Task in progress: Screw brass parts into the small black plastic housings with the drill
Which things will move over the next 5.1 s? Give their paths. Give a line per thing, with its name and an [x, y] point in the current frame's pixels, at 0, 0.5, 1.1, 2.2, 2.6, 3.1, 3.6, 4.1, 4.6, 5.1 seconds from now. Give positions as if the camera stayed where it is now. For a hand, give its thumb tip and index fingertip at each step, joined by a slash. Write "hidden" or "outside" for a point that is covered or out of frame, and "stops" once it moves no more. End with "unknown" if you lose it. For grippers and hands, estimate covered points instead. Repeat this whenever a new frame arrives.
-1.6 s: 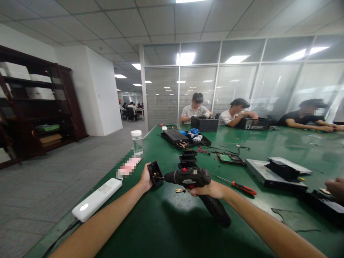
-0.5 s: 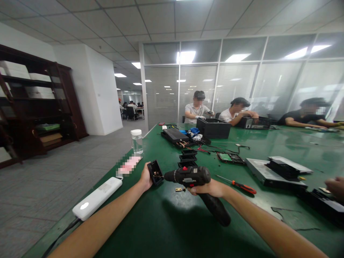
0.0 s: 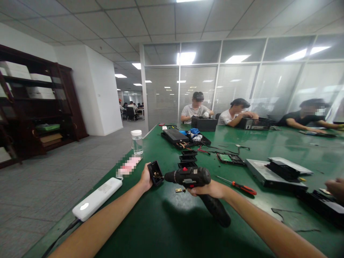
right hand: [194, 193]/[192, 193] [194, 194]/[192, 194] [194, 193]/[193, 194] [198, 186]/[190, 190] [194, 190]/[192, 194] stops

